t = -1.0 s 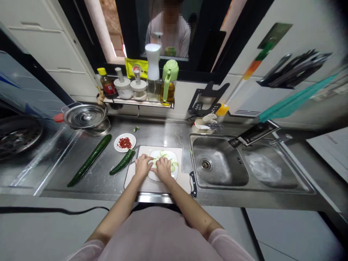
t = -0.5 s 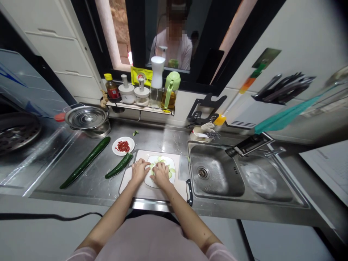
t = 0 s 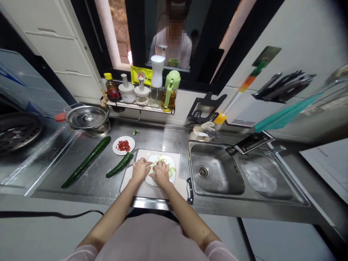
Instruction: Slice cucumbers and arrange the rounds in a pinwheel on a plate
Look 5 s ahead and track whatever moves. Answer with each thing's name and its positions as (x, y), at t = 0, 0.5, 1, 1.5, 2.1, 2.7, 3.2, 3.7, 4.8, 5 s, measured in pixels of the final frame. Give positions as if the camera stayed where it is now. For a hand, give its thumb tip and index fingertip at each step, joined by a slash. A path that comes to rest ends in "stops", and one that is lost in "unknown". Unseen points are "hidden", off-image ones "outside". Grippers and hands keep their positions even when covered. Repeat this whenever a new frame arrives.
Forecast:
round cucumber slice: hidden hidden (140, 163) (139, 163) (146, 159) (160, 163) (160, 161) (160, 159) (154, 161) (152, 165)
left hand: (150, 166)/(152, 163) (150, 166)/(151, 163) (135, 163)/(135, 160) (139, 165)/(136, 161) (146, 159)/(145, 157) (159, 159)/(158, 157) (160, 156)/(160, 154) (159, 156)/(160, 154) (153, 163)/(151, 158) (150, 165)/(148, 161)
right hand: (149, 174)/(153, 169) (149, 173)/(153, 168) (164, 166)/(162, 163) (179, 171)/(177, 170) (172, 171)/(170, 169) (163, 159)/(162, 161) (163, 159)/(161, 162) (163, 160)/(161, 162) (157, 162)/(158, 162) (155, 164)/(156, 164)

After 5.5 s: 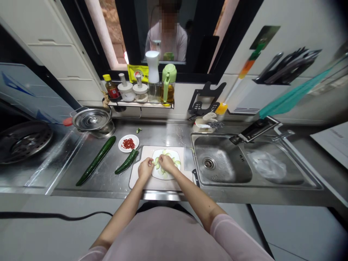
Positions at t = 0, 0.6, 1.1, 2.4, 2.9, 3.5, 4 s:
right hand: (160, 160)/(159, 160) (160, 160)/(160, 160) (164, 158)/(164, 159) (162, 164)/(162, 163) (163, 164)/(163, 164) (170, 164)/(168, 162) (175, 164)/(172, 164)

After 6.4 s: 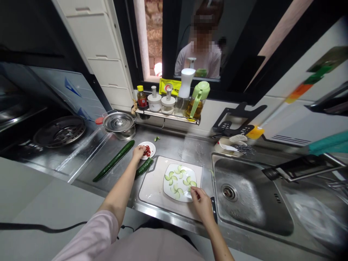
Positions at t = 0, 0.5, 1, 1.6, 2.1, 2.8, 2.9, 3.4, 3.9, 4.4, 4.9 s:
small red chili piece: (146, 149) (152, 147) (173, 154) (181, 163) (188, 168) (185, 166) (185, 167) (183, 169) stops
left hand: (147, 146)/(146, 149) (154, 144)/(152, 146) (173, 152)/(170, 152) (159, 149)/(157, 150) (159, 150)/(159, 149) (185, 166)/(182, 167) (184, 166)/(182, 167) (182, 167)/(181, 168) (178, 169)/(178, 169) stops
right hand: (192, 189)/(190, 188) (191, 184)/(188, 184) (177, 159)/(175, 158) (183, 164)/(180, 164) (189, 169)/(186, 169) (186, 168)/(184, 168) (186, 168)/(184, 168) (185, 169)/(183, 170) (182, 171)/(181, 172) stops

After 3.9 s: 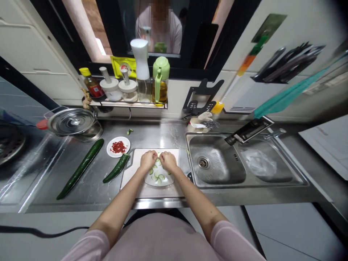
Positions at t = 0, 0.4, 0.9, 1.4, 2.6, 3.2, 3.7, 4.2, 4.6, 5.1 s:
small red chili piece: hidden hidden hidden hidden hidden hidden hidden (135, 140) (159, 151) (165, 155)
left hand: (156, 156)/(157, 156) (157, 156)/(157, 156) (157, 156)/(158, 157) (157, 157)/(156, 156) (120, 142)/(121, 141) (125, 147)/(128, 147) (125, 148)/(126, 148) (136, 141)/(135, 138) (159, 150)/(157, 147) (165, 156)/(164, 152)
right hand: (161, 157)/(161, 158) (160, 156)/(161, 158) (161, 157)/(161, 158) (163, 155)/(162, 155) (176, 161)/(174, 162) (176, 164)/(175, 164) (177, 164)/(175, 165) (173, 163)/(171, 163) (165, 154)/(163, 154) (167, 157)/(165, 158)

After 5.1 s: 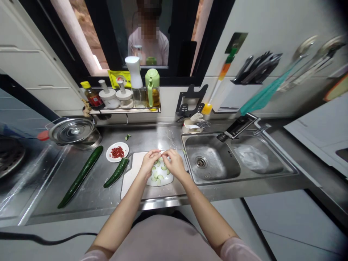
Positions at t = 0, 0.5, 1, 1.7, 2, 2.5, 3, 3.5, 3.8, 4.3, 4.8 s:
small red chili piece: (162, 153) (161, 161) (165, 164) (167, 165) (167, 165) (168, 164) (167, 165) stops
left hand: (162, 154)/(160, 151) (161, 164)/(161, 160) (164, 166)/(164, 165) (166, 165)/(166, 166) (165, 165)/(166, 166) (166, 164)/(166, 167) (166, 163)/(167, 165) (138, 149)/(140, 147) (120, 148)/(122, 148) (124, 149)/(125, 149) (124, 149)/(125, 150)
right hand: (164, 155)/(162, 157) (171, 164)/(170, 166) (169, 165)/(168, 167) (169, 165)/(168, 167) (169, 165)/(169, 166) (170, 165)/(169, 166) (170, 162)/(170, 164) (173, 161)/(173, 162) (173, 163)/(173, 164) (175, 164)/(175, 165) (177, 167)/(177, 168)

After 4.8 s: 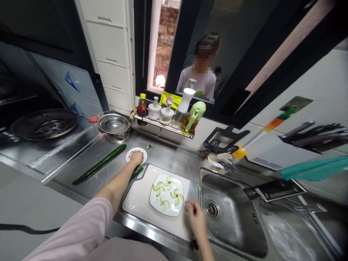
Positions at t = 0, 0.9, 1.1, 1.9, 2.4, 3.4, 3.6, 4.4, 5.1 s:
small red chili piece: hidden (175, 178) (177, 179) (171, 185) (163, 201) stops
left hand: (143, 157)/(143, 158) (173, 177)/(172, 177) (175, 180)/(174, 179) (169, 187)/(168, 188) (161, 196)/(161, 196) (161, 201)/(161, 201) (162, 200)/(161, 202) (163, 199)/(163, 199) (142, 165)/(142, 164)
right hand: (189, 203)/(187, 203) (178, 180)/(177, 182) (179, 180)/(177, 182) (172, 190)/(171, 189) (166, 202)/(164, 203) (165, 202)/(164, 203) (165, 202)/(164, 203) (168, 199)/(166, 202) (178, 200)/(176, 202)

